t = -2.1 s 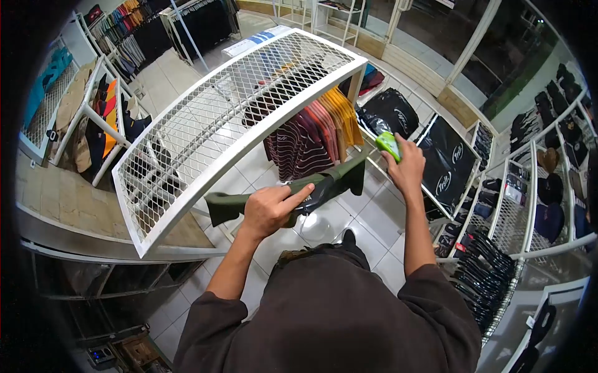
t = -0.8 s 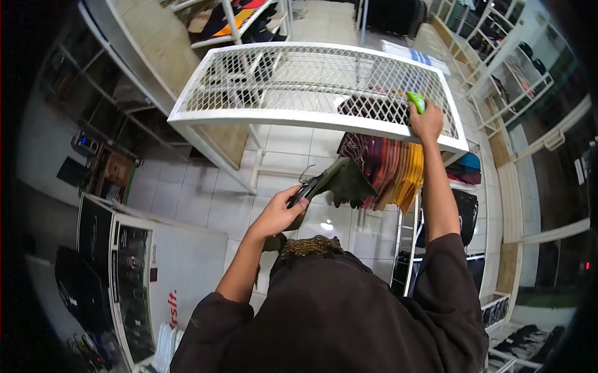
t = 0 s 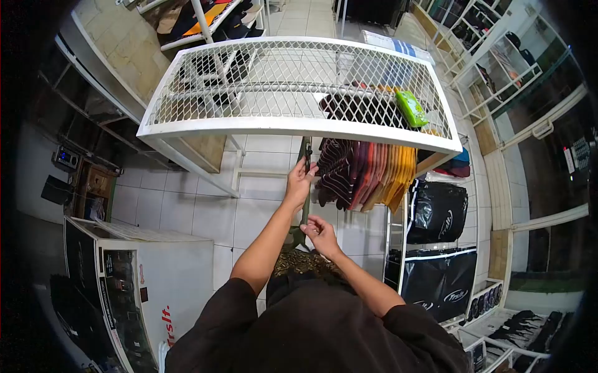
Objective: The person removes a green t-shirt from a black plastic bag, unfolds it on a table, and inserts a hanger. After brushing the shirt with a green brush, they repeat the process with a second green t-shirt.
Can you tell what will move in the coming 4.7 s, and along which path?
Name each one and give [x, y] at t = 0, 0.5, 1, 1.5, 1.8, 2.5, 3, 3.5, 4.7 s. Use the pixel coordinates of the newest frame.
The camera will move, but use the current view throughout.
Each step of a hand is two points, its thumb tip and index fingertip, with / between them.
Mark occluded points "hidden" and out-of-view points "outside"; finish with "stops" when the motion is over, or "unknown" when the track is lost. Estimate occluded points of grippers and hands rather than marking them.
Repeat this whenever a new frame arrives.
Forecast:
green t-shirt on black hanger: [306, 186] [310, 153] [319, 157] [326, 163] [336, 154] [330, 179] stops
black Trslt plastic bag: [437, 212] [437, 212] [437, 212] [437, 212] [437, 212] [437, 212] [437, 212] [447, 213] [464, 211]
left hand: [315, 170]/[307, 155] [311, 163]/[308, 153] [322, 157]/[317, 150] [359, 160]/[358, 150] [355, 161]/[353, 148] [366, 232]/[366, 226] [427, 220]/[426, 215] [439, 210]/[441, 200] [441, 235]/[458, 197]
right hand: [301, 227]/[304, 218] [309, 172]/[310, 162] [325, 163]/[328, 153] [367, 164]/[375, 155] [360, 168]/[370, 156] [390, 249]/[397, 244] [429, 234]/[433, 232] [431, 233]/[434, 232] [485, 236]/[488, 227]

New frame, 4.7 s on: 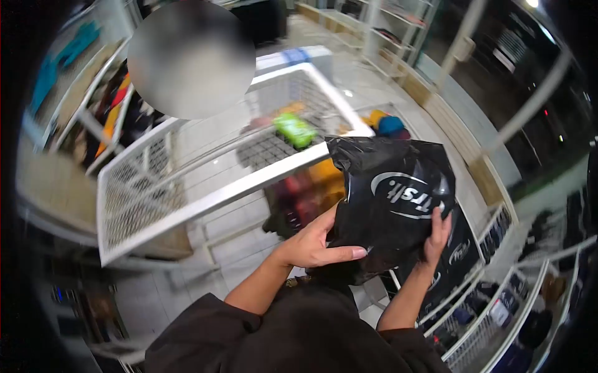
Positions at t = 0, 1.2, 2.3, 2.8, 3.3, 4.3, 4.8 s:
black Trslt plastic bag: [392, 203] [151, 185] [159, 181] [159, 180] [157, 182] [120, 227] [119, 231]
green Mainstay t-shirt: hidden hidden hidden hidden [235, 130] [198, 145] [198, 145]
left hand: [359, 257]/[367, 204] [141, 215]/[149, 214] [116, 229]/[116, 230] [114, 221]/[113, 219] [108, 226]/[108, 224] [91, 264]/[89, 262] [125, 286]/[127, 279]
right hand: [436, 210]/[437, 196] [176, 198]/[190, 176] [198, 168]/[209, 158] [191, 164]/[199, 158] [244, 108]/[257, 100] [135, 256]/[124, 243] [120, 222]/[111, 208]

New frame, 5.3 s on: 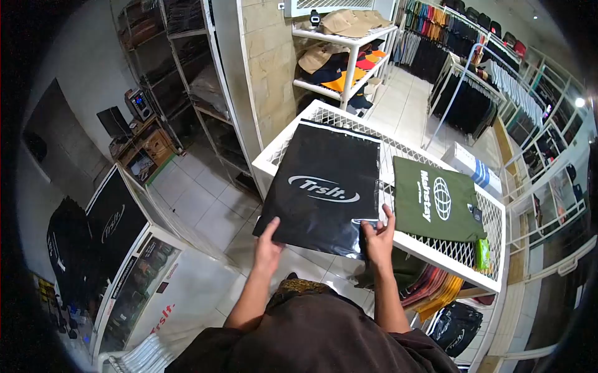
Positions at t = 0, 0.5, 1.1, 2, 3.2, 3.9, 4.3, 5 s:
black Trslt plastic bag: [324, 188] [328, 223] [289, 226] [112, 209] [116, 224] [111, 226] stops
left hand: [278, 220]/[280, 215] [282, 250]/[285, 239] [254, 227]/[254, 210] [79, 226]/[66, 222] [107, 267]/[101, 264] [107, 266]/[101, 264] [117, 278]/[109, 272] [114, 279]/[112, 276]
right hand: [363, 224]/[381, 206] [373, 255]/[382, 239] [332, 226]/[330, 226] [118, 163]/[127, 157] [124, 193]/[132, 176] [134, 218]/[141, 201] [139, 234]/[136, 217] [143, 228]/[142, 219]

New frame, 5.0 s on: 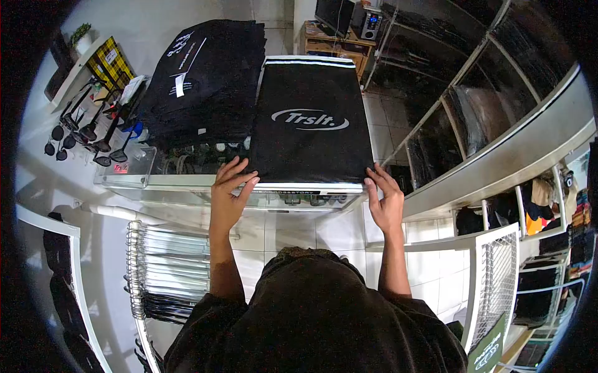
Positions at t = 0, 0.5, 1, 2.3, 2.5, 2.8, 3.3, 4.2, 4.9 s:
green Mainstay t-shirt: [488, 351] [488, 351] [488, 351] [488, 351] [488, 351] [488, 351] [488, 351] [467, 363] [470, 354]
left hand: [256, 182]/[255, 173] [255, 174]/[253, 163] [290, 139]/[296, 124] [252, 176]/[248, 158] [275, 195]/[271, 176] [400, 257]/[406, 248] [461, 354]/[467, 354] [488, 346]/[492, 338] [494, 339]/[494, 333]
right hand: [366, 183]/[370, 171] [373, 175]/[376, 163] [306, 139]/[317, 118] [364, 172]/[376, 155] [384, 197]/[400, 180] [437, 276]/[455, 266] outside outside outside

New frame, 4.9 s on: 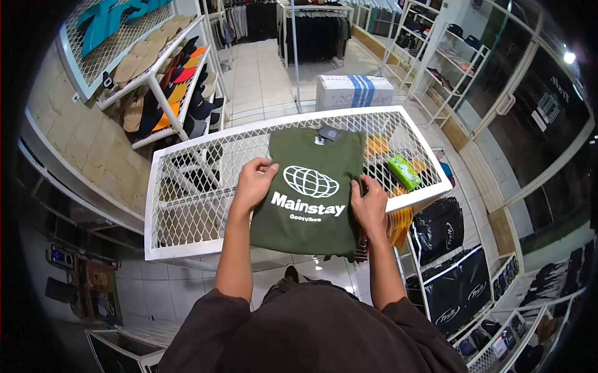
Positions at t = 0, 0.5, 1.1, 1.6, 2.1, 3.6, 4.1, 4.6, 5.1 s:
green Mainstay t-shirt: [310, 191] [288, 198] [285, 163] [285, 167] [281, 161] [284, 169] [294, 210] [295, 195] [298, 187]
left hand: [277, 168]/[271, 166] [240, 185]/[233, 188] [228, 120]/[228, 105] [253, 199]/[230, 172] [241, 181]/[224, 158] [246, 192]/[228, 173] [257, 226]/[230, 203] [276, 252]/[249, 228] [327, 131]/[313, 126]
right hand: [355, 183]/[361, 178] [325, 165]/[333, 163] [319, 100]/[312, 101] [326, 168]/[339, 154] [329, 157]/[339, 141] [322, 176]/[338, 157] [333, 206]/[348, 182] [344, 242]/[355, 229] [341, 236]/[348, 234]

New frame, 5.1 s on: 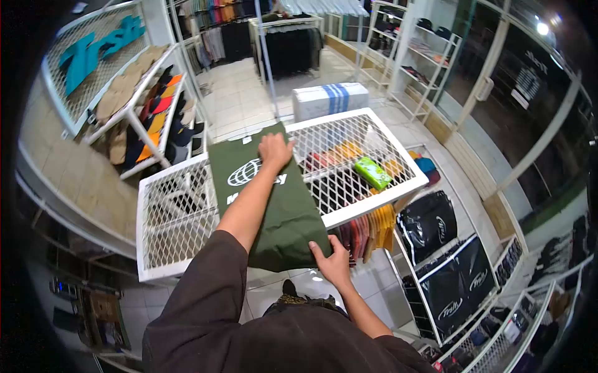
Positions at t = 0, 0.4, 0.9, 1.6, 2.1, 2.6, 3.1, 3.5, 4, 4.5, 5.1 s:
green Mainstay t-shirt: [271, 200] [273, 195] [242, 192] [258, 189] [267, 185] [259, 193] [264, 204] [267, 206] [259, 201] [254, 198] [297, 191]
left hand: [293, 143]/[280, 141] [287, 137]/[281, 137] [226, 144]/[233, 145] [224, 144]/[229, 144] [234, 153]/[228, 150] [243, 259]/[221, 239] [207, 259]/[193, 244] [234, 271]/[219, 264] [232, 269]/[222, 267] [238, 273]/[232, 272] [245, 168]/[245, 165]
right hand: [313, 243]/[321, 241] [311, 238]/[321, 239] [249, 259]/[248, 245] [266, 116]/[267, 121] [318, 112]/[325, 105] [308, 202]/[319, 203] [343, 169]/[332, 170] [322, 197]/[328, 188] [209, 173]/[216, 166] [203, 154]/[211, 151] [293, 137]/[297, 136]

